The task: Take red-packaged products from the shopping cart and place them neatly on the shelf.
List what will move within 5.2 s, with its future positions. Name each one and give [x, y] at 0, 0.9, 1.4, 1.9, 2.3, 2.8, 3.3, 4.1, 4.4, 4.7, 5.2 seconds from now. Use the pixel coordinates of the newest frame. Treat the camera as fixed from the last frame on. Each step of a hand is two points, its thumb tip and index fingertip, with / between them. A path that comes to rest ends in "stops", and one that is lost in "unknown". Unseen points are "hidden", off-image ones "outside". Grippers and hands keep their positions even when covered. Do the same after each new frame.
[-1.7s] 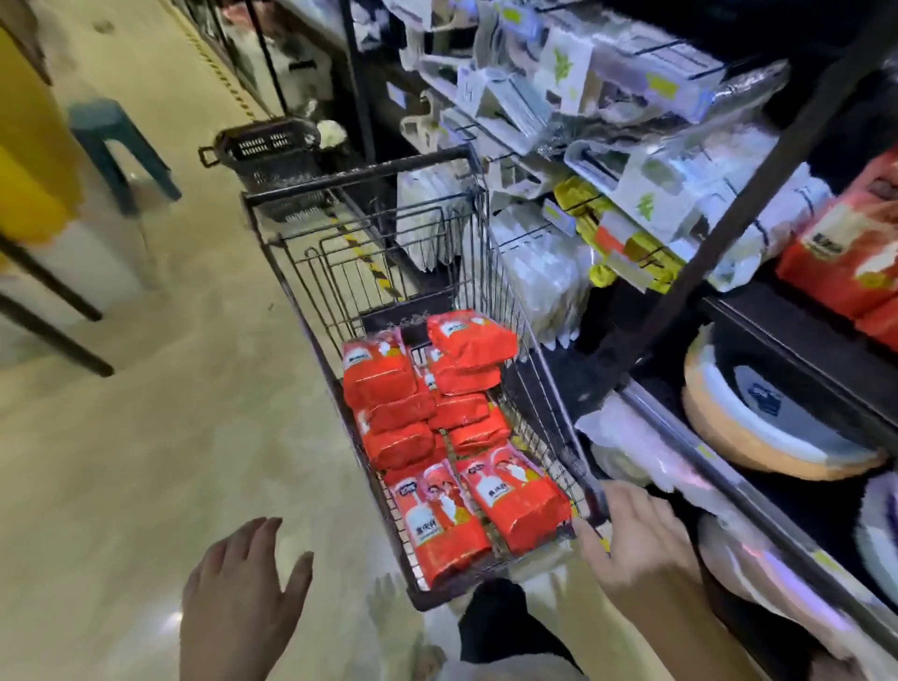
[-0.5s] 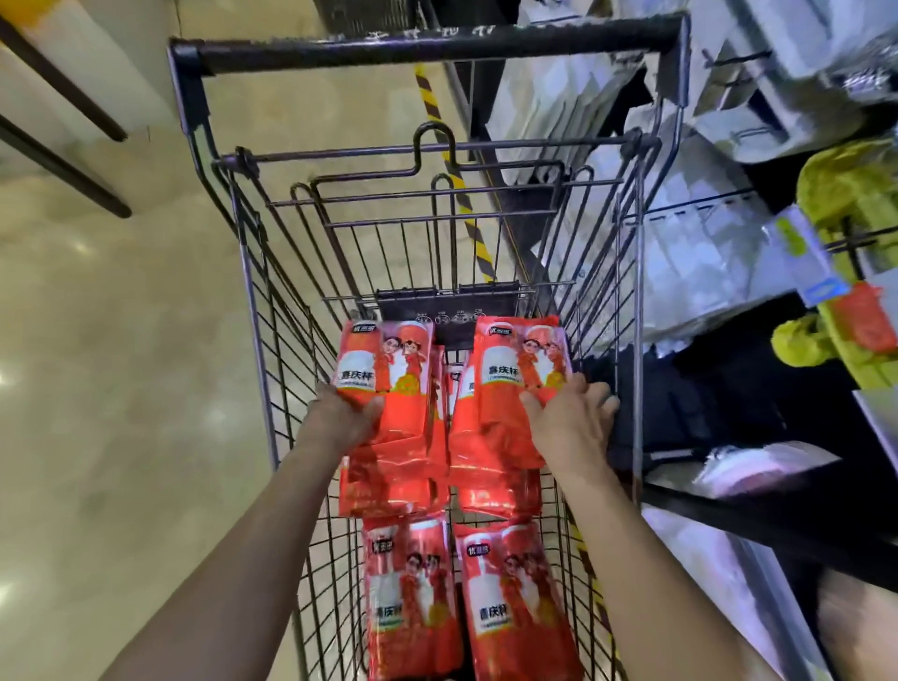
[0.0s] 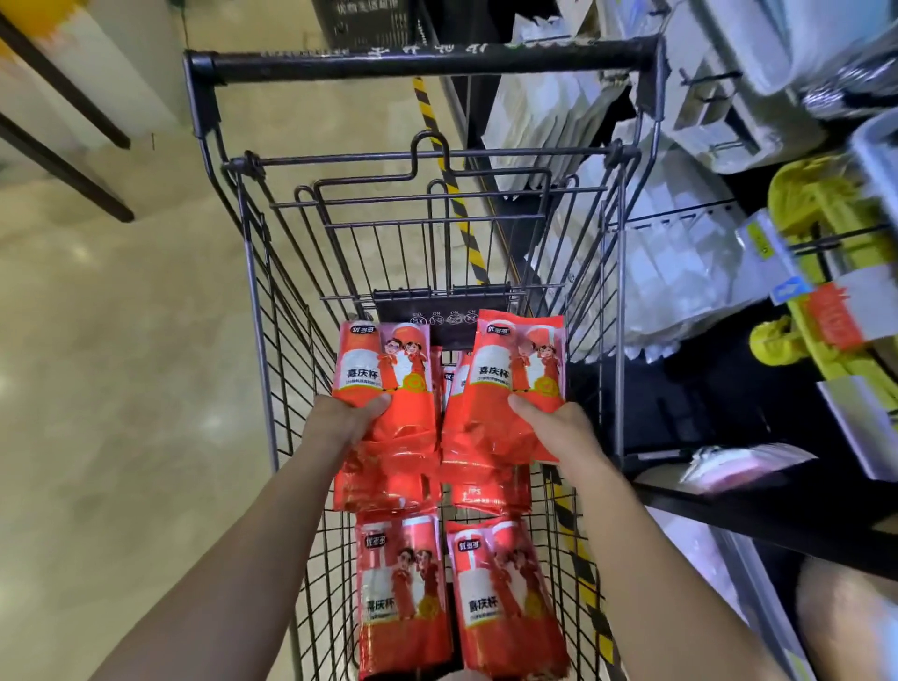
red pack of paper cups: [384, 382] outside hidden hidden hidden hidden hidden hidden hidden hidden hidden
red pack of paper cups: [514, 385] outside hidden hidden hidden hidden hidden hidden hidden hidden hidden
left hand: [395, 394]/[352, 410] outside outside unknown
right hand: [506, 399]/[517, 413] outside unknown

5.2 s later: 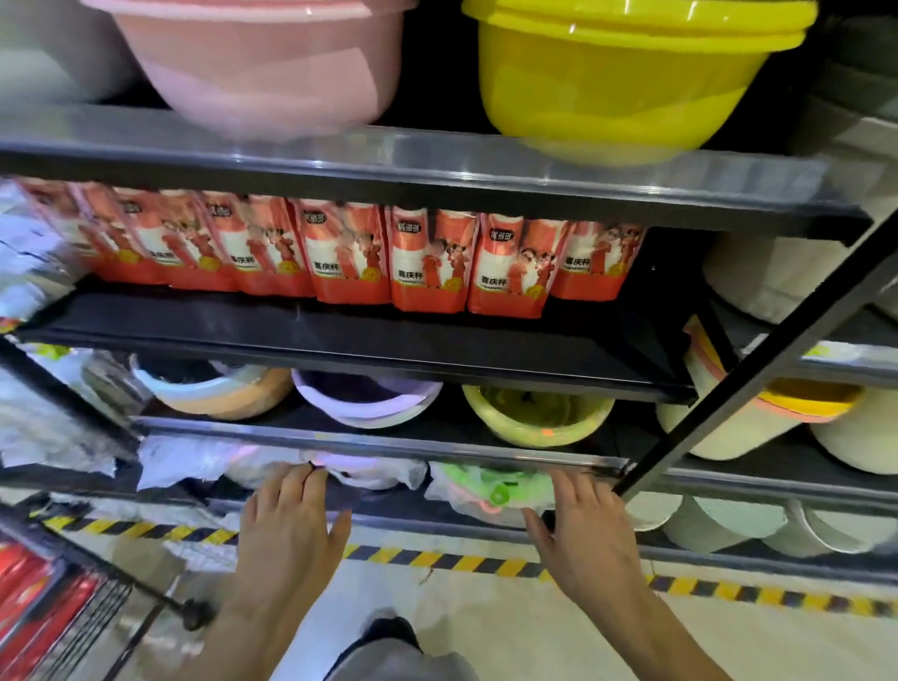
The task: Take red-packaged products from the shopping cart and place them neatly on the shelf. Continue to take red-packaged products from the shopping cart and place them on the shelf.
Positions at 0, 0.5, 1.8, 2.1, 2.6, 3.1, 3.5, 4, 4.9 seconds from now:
red pack of paper cups: hidden outside outside outside outside outside outside outside [249, 486]
red pack of paper cups: hidden [13, 629] [13, 629] [13, 629] [10, 631] outside outside outside [457, 572]
left hand: [333, 550]/[311, 505] outside outside outside outside outside outside outside [247, 543]/[222, 484]
right hand: [523, 515]/[551, 486] [325, 572]/[366, 515] outside outside outside/[65, 587] outside/[22, 591] outside outside [435, 612]/[529, 562]

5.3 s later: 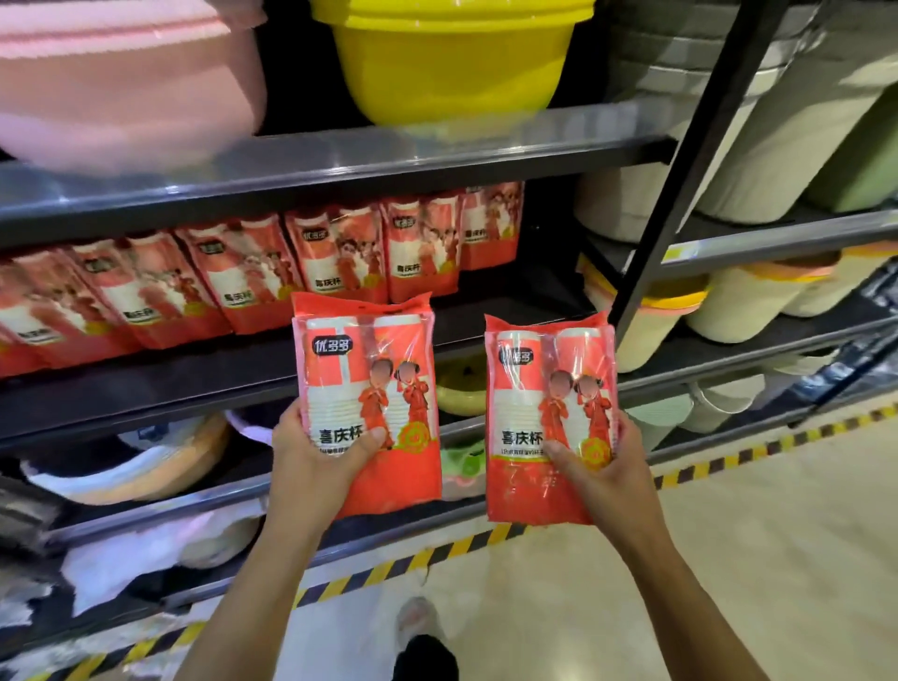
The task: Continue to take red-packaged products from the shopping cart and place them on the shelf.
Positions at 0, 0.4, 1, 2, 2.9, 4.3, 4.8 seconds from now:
red pack of paper cups: [369, 403] [397, 324] [394, 294] [415, 290] [510, 267] [523, 246] [523, 246]
red pack of paper cups: [550, 420] [540, 347] [525, 270] [500, 238] hidden hidden [474, 233]
left hand: [379, 438]/[347, 406] [407, 338]/[368, 317] [407, 305]/[368, 289] [435, 307]/[394, 299] [460, 294]/[426, 291] [445, 350]/[415, 336] [365, 532]/[325, 546]
right hand: [548, 445]/[596, 407] [539, 363]/[581, 342] [523, 288]/[553, 267] [499, 260]/[524, 227] [521, 286]/[527, 270] [544, 301]/[558, 283] [514, 457]/[522, 427]

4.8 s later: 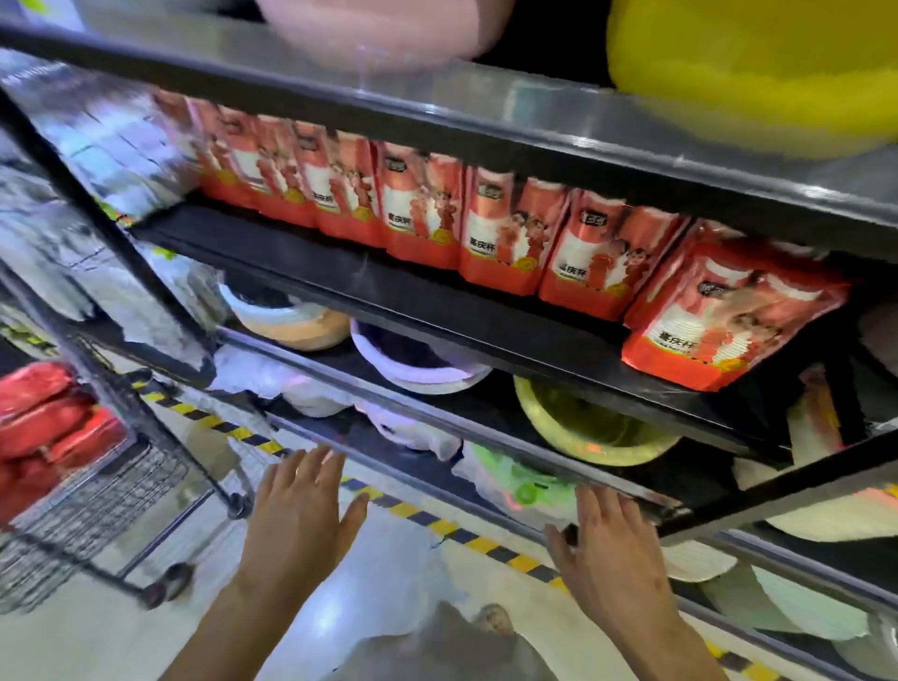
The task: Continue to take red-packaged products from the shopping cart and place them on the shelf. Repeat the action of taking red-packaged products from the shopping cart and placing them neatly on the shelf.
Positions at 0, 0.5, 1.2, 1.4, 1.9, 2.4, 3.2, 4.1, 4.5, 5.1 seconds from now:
red pack of paper cups: hidden outside outside outside outside outside outside outside outside [130, 165]
red pack of paper cups: hidden [25, 387] [25, 387] [25, 387] [25, 387] [22, 389] outside outside [188, 280] [271, 214]
left hand: [360, 504]/[330, 485] outside outside outside outside outside outside outside outside [120, 194]/[105, 171]
right hand: [549, 544]/[582, 518] [242, 575]/[282, 514] outside/[26, 425] outside outside/[2, 342] outside/[55, 375] outside/[14, 371] outside/[20, 306] [148, 319]/[205, 284] [236, 249]/[280, 209]

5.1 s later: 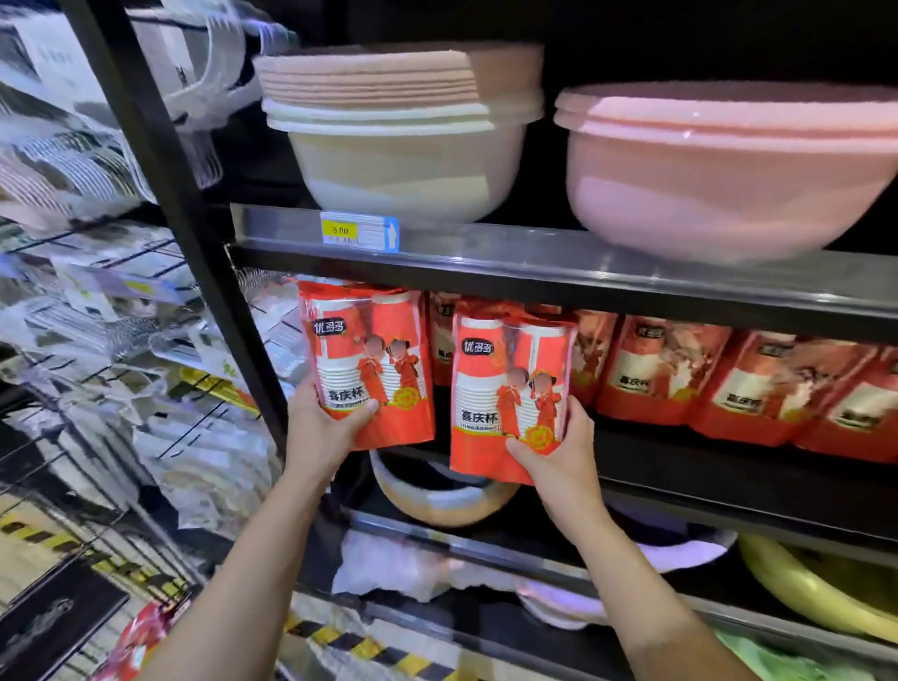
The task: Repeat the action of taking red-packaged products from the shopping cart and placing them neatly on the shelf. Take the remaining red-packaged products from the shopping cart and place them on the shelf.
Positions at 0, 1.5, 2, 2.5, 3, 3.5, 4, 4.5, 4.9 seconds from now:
red pack of paper cups: [368, 365] [369, 346] stops
red pack of paper cups: [509, 395] [459, 357] stops
red pack of paper cups: outside outside outside outside outside outside outside [119, 680] [132, 676]
left hand: [378, 403]/[349, 376] [366, 377]/[342, 362] [354, 564]/[321, 536] outside outside outside outside outside outside
right hand: [506, 446]/[550, 394] [468, 397]/[505, 395] [554, 539]/[578, 499] outside/[528, 679] outside outside outside/[140, 635] outside/[169, 628] outside/[178, 655]

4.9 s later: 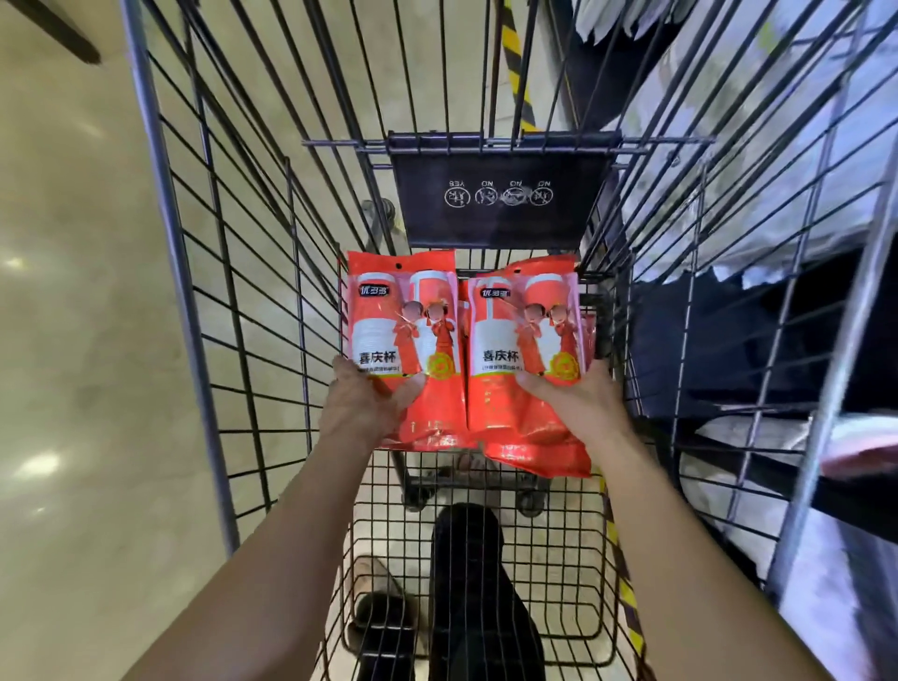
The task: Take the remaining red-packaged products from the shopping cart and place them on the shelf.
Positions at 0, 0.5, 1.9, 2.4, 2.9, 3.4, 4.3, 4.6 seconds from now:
red pack of paper cups: [407, 348] [418, 391] hidden hidden hidden hidden hidden hidden
red pack of paper cups: [523, 351] [567, 410] hidden hidden hidden hidden hidden hidden
left hand: [420, 380]/[357, 369] [434, 439]/[382, 410] unknown
right hand: [512, 372]/[557, 369] [551, 464]/[614, 436] unknown

